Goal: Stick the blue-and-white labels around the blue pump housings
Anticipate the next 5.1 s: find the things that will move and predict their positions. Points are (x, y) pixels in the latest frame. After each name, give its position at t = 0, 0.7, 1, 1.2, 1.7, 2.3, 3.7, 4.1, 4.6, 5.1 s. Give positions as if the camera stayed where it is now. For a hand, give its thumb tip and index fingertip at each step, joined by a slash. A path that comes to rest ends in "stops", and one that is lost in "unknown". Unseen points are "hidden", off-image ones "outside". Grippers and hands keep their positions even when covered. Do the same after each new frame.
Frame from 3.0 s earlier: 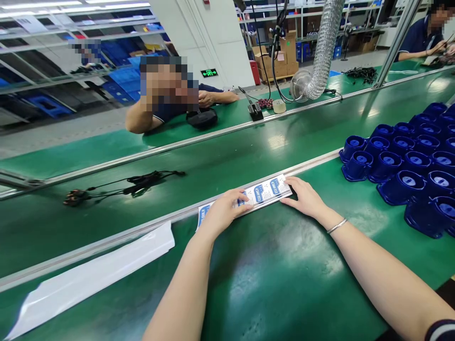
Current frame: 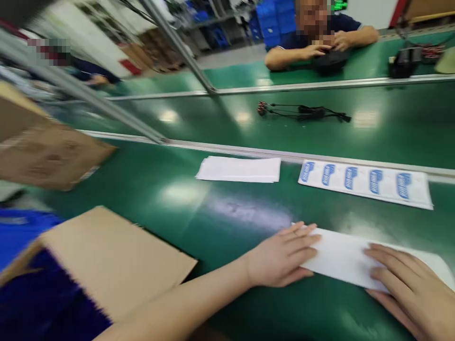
label strip on white backing: (370, 261) (365, 275) (360, 274) (358, 269) (354, 266) (354, 264) (344, 263) (346, 265) (347, 264) (344, 262)
left hand: (312, 280)/(317, 258) (313, 272)/(310, 275) (312, 273)/(311, 275) (313, 269)/(306, 274) (312, 274)/(303, 274) (312, 260)/(299, 264) (307, 265)/(292, 257) (313, 267)/(296, 265) (313, 268)/(294, 261) (307, 258)/(293, 254)

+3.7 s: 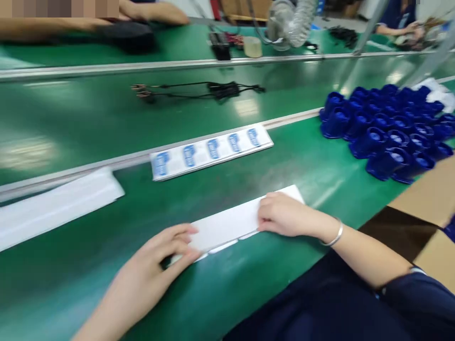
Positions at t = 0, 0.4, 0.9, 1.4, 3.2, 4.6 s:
label strip on white backing: (238, 224) (239, 223) (238, 221) (236, 222) (238, 206) hidden
right hand: (256, 231)/(265, 227) (262, 222)/(269, 224) (271, 216)/(276, 218) (280, 211)/(286, 213) (269, 188)/(278, 189) unknown

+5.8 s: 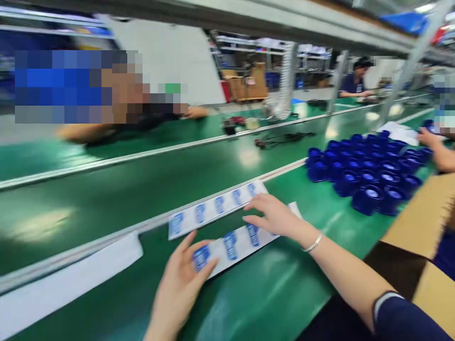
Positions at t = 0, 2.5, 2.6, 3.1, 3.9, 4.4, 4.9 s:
label strip on white backing: (242, 242) (246, 229) stops
blue pump housing: hidden hidden (214, 265) (219, 262) (222, 259) (228, 258) (227, 258)
blue-and-white label: hidden (244, 224) (241, 226) (246, 241) (241, 253) stops
right hand: (244, 220)/(244, 213) (241, 222)/(249, 212) (243, 222)/(249, 214) (246, 242)/(258, 234) (232, 264)/(244, 249) stops

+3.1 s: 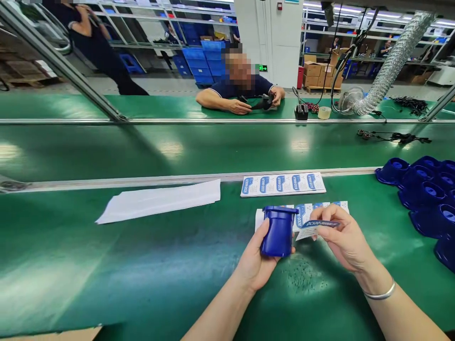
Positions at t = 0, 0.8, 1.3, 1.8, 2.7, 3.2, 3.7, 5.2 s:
blue pump housing: (278, 231) (282, 231) (285, 231) (285, 231) (284, 229) (284, 230) (285, 230) (290, 233)
blue-and-white label: (315, 228) (305, 237) (305, 235) (305, 234) (305, 235) (305, 236) (306, 235) (311, 241)
left hand: (271, 219)/(281, 214) (284, 226)/(275, 205) (283, 229)/(277, 208) (284, 228)/(276, 208) (291, 236)/(277, 207) (293, 235)/(277, 207) (293, 236)/(277, 207) (298, 242)/(283, 208)
right hand: (318, 230)/(326, 227) (298, 242)/(306, 233) (297, 240)/(304, 233) (297, 238)/(304, 232) (297, 238)/(304, 232) (298, 237)/(305, 232) (298, 237)/(304, 231) (306, 229)/(308, 237)

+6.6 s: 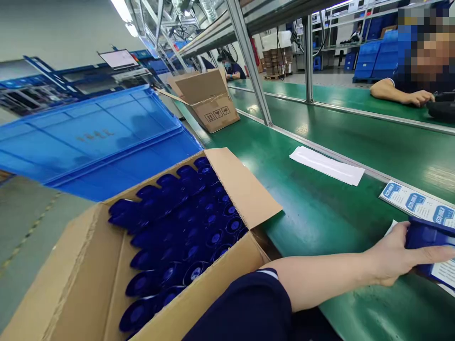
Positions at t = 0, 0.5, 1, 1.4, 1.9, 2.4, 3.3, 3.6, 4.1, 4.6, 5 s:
blue pump housing: (431, 250) (443, 251) (447, 257) (449, 267) outside outside outside outside outside outside outside
blue-and-white label: (445, 267) outside outside outside outside outside outside outside outside outside outside
left hand: outside/(447, 232) outside/(443, 234) outside/(445, 238) (454, 261)/(444, 247) (433, 261)/(436, 254) (451, 254)/outside outside outside outside outside outside
right hand: (384, 227)/(370, 203) outside outside outside outside outside outside outside outside outside outside

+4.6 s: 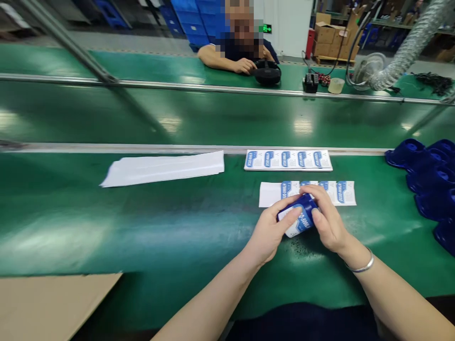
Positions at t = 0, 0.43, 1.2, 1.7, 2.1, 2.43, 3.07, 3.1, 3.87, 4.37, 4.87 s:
blue pump housing: (298, 215) (313, 216) (297, 214) (293, 213) (285, 213) (302, 208) (301, 208) (302, 208) (306, 206) (186, 189) (103, 210)
blue-and-white label: (296, 221) (311, 218) (292, 213) (290, 218) (282, 217) (298, 210) (298, 210) (299, 210) (305, 205) (198, 181) hidden
left hand: (302, 206)/(303, 195) (326, 245)/(311, 194) (308, 217)/(296, 200) (296, 200)/(294, 195) (283, 196)/(284, 189) (314, 214)/(296, 198) (313, 217)/(298, 199) (313, 219)/(297, 198) (310, 225)/(299, 192) (210, 179)/(174, 162) (131, 190)/(69, 183)
right hand: (314, 212)/(303, 191) (327, 206)/(316, 185) (311, 211)/(303, 192) (306, 213)/(298, 190) (287, 212)/(284, 191) (320, 207)/(302, 188) (324, 194)/(308, 184) (325, 194)/(308, 183) (328, 185)/(310, 182) (320, 183)/(317, 176) (313, 188)/(309, 180)

